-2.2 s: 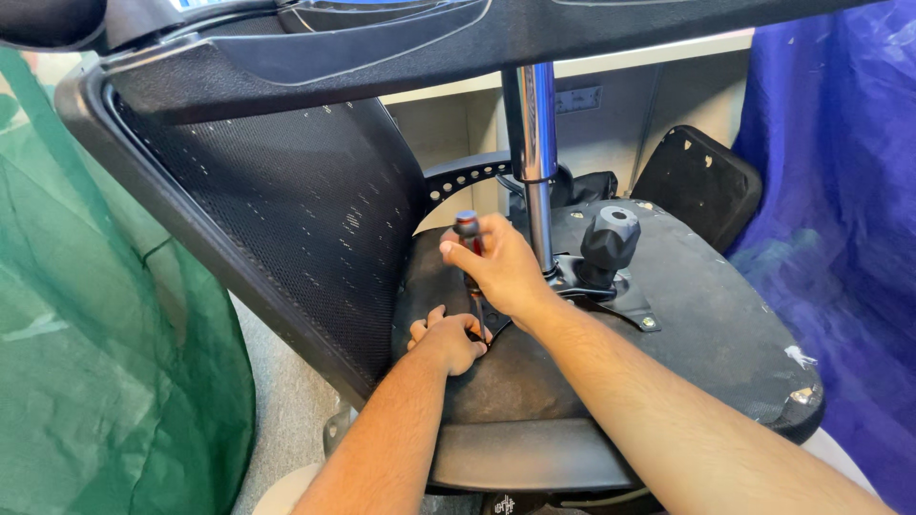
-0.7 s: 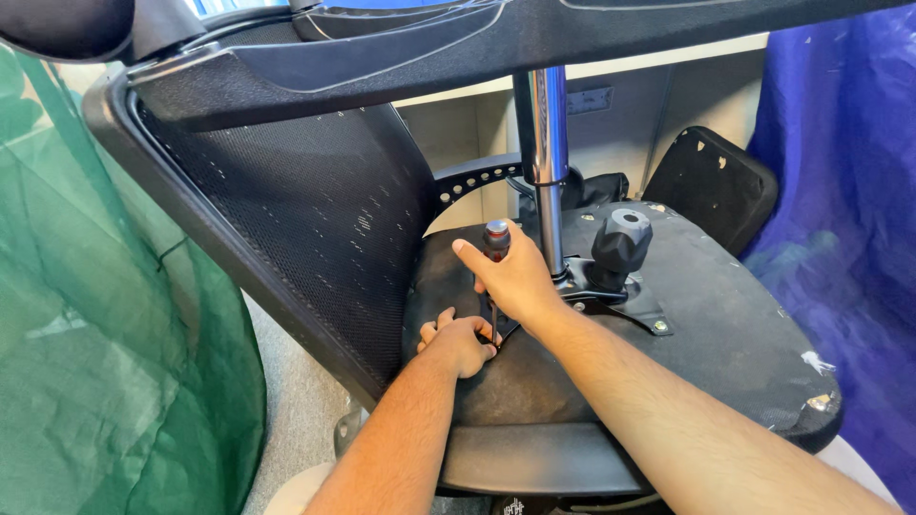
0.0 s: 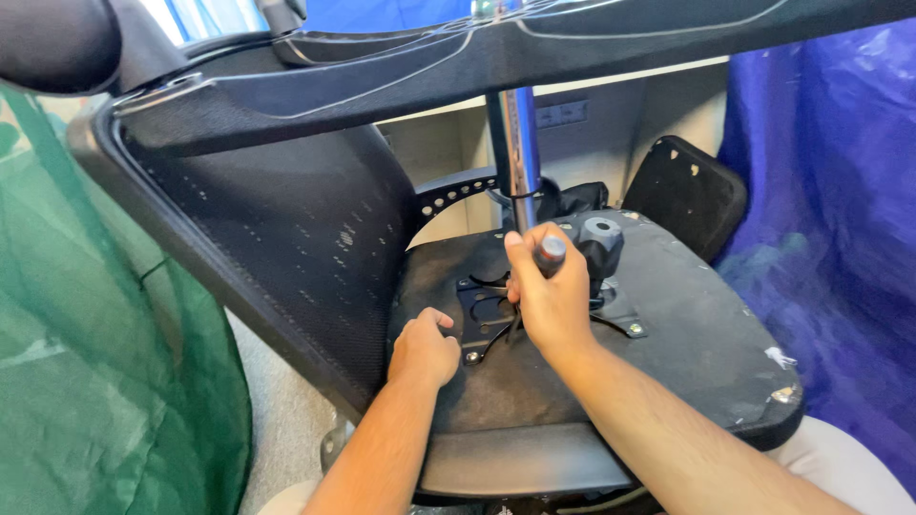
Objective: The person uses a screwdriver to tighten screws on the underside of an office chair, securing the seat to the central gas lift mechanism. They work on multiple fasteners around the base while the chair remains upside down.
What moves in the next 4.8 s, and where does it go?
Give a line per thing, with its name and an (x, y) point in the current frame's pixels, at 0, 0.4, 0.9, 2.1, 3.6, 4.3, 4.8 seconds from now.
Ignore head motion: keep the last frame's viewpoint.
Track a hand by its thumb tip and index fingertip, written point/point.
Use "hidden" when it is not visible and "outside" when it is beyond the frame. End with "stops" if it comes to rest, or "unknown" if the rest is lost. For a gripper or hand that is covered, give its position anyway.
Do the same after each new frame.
black and red screwdriver: (538, 289) (574, 314) (540, 327) (563, 345) (373, 376) (566, 302) (508, 345)
black mesh office chair: (490, 272) (512, 273) (510, 254) (484, 264) (481, 284) (489, 264) (486, 265)
small metal screw: hidden hidden hidden (399, 347) hidden (451, 347) (427, 331)
left hand: (453, 341)/(446, 321) (485, 379)/(463, 426) (369, 313)/(356, 340) (403, 373)/(408, 345) (316, 388)/(302, 368) (444, 336)/(452, 329) (420, 333)/(423, 354)
right hand: (511, 237)/(524, 261) (561, 252)/(566, 285) (507, 277)/(519, 313) (537, 299)/(546, 326) (328, 360)/(337, 378) (588, 239)/(575, 265) (534, 287)/(518, 319)

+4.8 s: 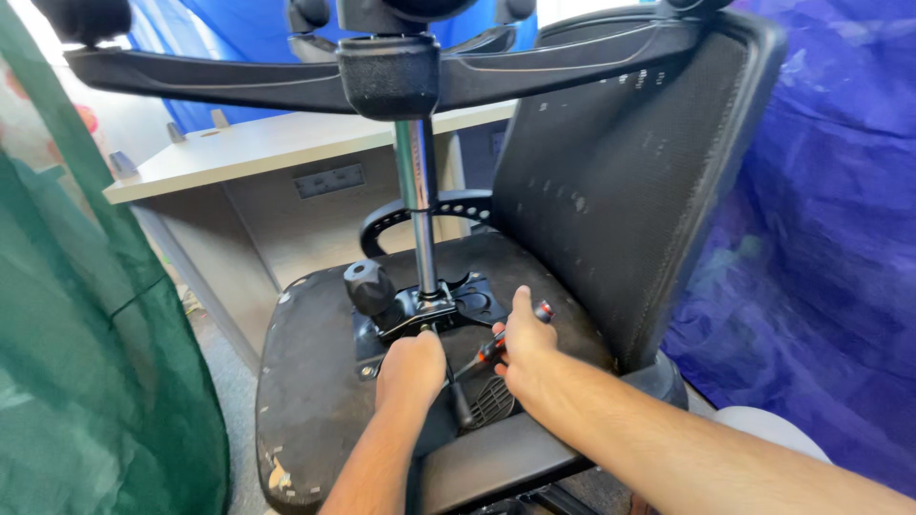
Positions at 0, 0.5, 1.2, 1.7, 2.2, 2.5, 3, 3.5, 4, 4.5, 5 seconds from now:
black and red screwdriver: (501, 343) (555, 270) (550, 269) (547, 275) (548, 278) (545, 279) (540, 272) (554, 264) (573, 246) (556, 261) (557, 263)
black mesh office chair: (479, 272) (498, 276) (490, 271) stops
small metal screw: (428, 330) hidden hidden (503, 333) (506, 336) (507, 327) (507, 313) (508, 297) (516, 327) stops
left hand: (422, 331)/(424, 353) (505, 329)/(494, 348) (501, 333)/(496, 342) (503, 332)/(489, 336) (504, 337)/(500, 342) (506, 335)/(491, 344) (500, 333)/(491, 342) (503, 300)/(505, 291) (513, 319)/(513, 317) stops
right hand: (522, 290)/(509, 320) (589, 229)/(567, 270) (573, 236)/(553, 280) (570, 237)/(554, 284) (567, 241)/(554, 289) (566, 240)/(551, 284) (551, 240)/(553, 272) (552, 236)/(558, 260) (557, 239)/(566, 236) (569, 239)/(576, 246) (572, 237)/(578, 247)

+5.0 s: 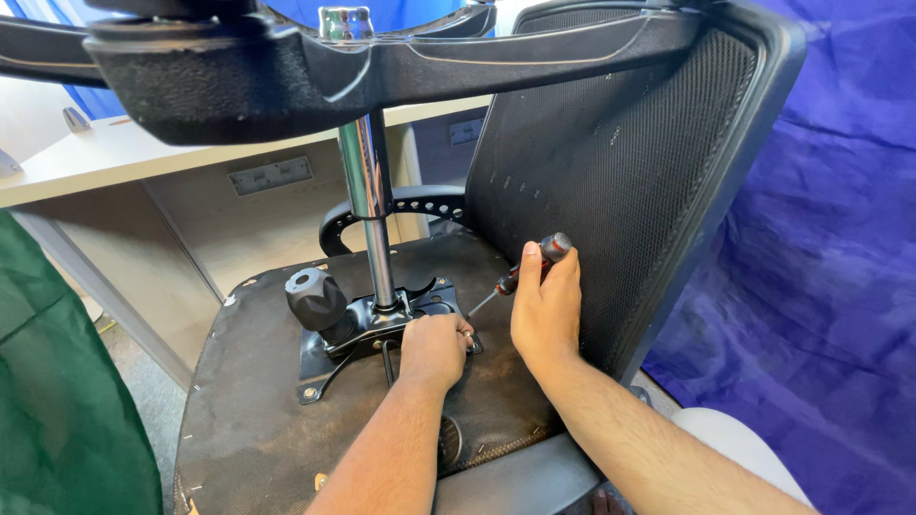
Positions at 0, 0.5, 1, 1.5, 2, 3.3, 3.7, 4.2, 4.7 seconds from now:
black and red screwdriver: (517, 276) (518, 278) (509, 281) (503, 284) (503, 285) (470, 268) (482, 269) (474, 269) (475, 269)
right hand: (532, 248)/(538, 258) (524, 250)/(536, 260) (508, 251)/(522, 259) (504, 255)/(517, 260) (501, 255)/(520, 260) (462, 261)/(487, 241) (477, 248)/(481, 235) (463, 239)/(464, 230) (467, 244)/(470, 228)

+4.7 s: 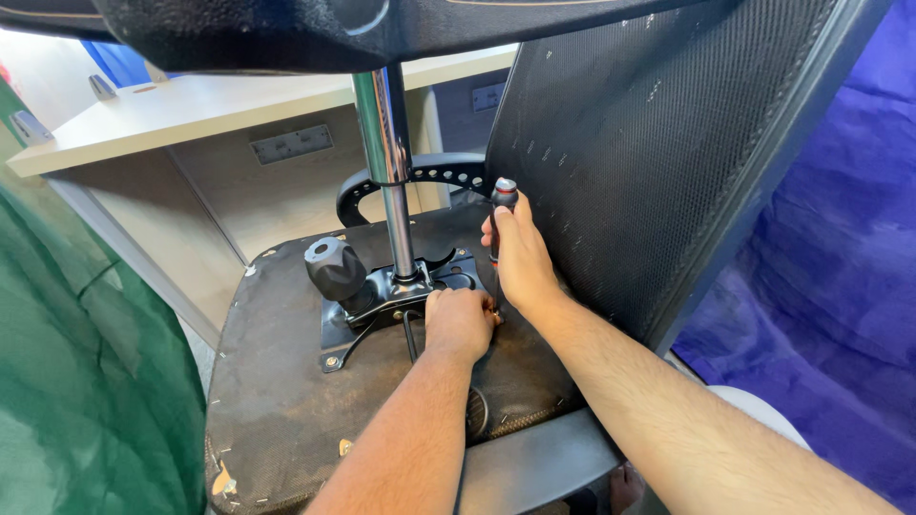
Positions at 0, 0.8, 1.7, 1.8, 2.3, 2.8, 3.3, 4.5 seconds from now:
right hand: (491, 209)/(494, 193) (480, 219)/(501, 203) (480, 226)/(491, 198) (480, 230)/(494, 206) (476, 221)/(495, 210) (474, 225)/(493, 209) (474, 224)/(488, 205) (474, 223)/(488, 219)

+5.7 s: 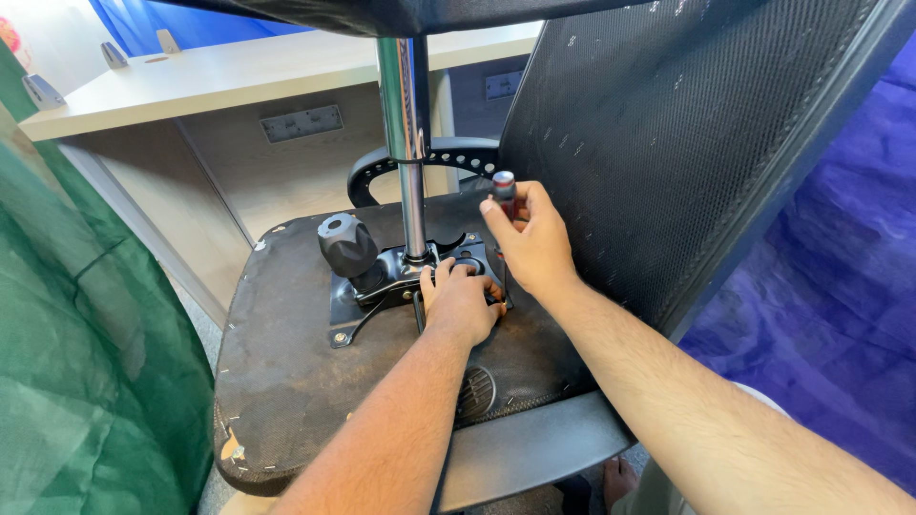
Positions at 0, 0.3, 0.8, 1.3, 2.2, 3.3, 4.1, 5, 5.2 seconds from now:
right hand: (490, 203)/(501, 190) (495, 206)/(502, 181) (496, 205)/(498, 199) (496, 203)/(500, 186) (503, 204)/(516, 178) (486, 205)/(497, 193) (497, 201)/(503, 193) (497, 207)/(513, 186) (491, 204)/(509, 197)

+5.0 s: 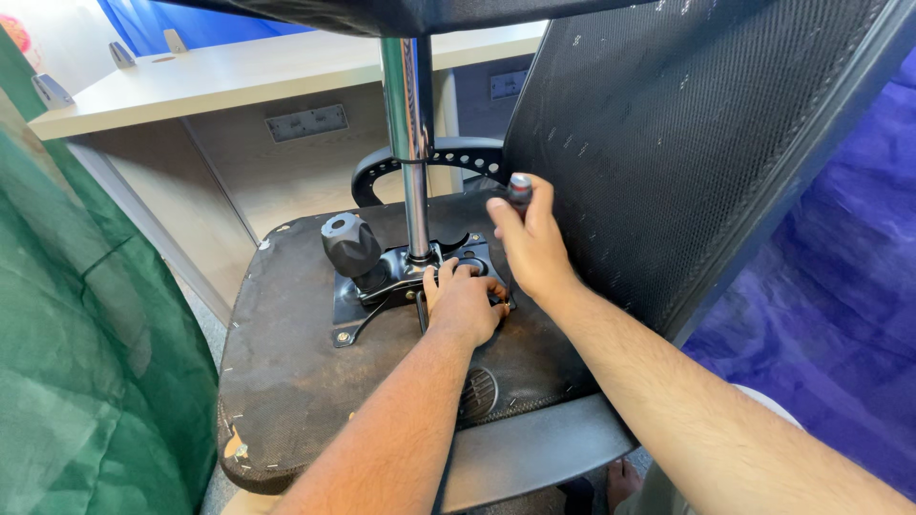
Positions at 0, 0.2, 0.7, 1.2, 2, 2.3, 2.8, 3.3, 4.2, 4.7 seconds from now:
black and red screwdriver: (515, 229) (511, 227) (508, 229) (515, 232) (522, 231) (519, 229) (503, 235) (512, 232) (495, 231) (509, 233)
right hand: (500, 206)/(516, 186) (494, 204)/(513, 197) (489, 205)/(500, 192) (491, 204)/(504, 199) (518, 200)/(515, 184) (522, 199)/(507, 180) (480, 216)/(499, 199) (488, 208)/(504, 197) (477, 213)/(496, 202) (485, 208)/(497, 201)

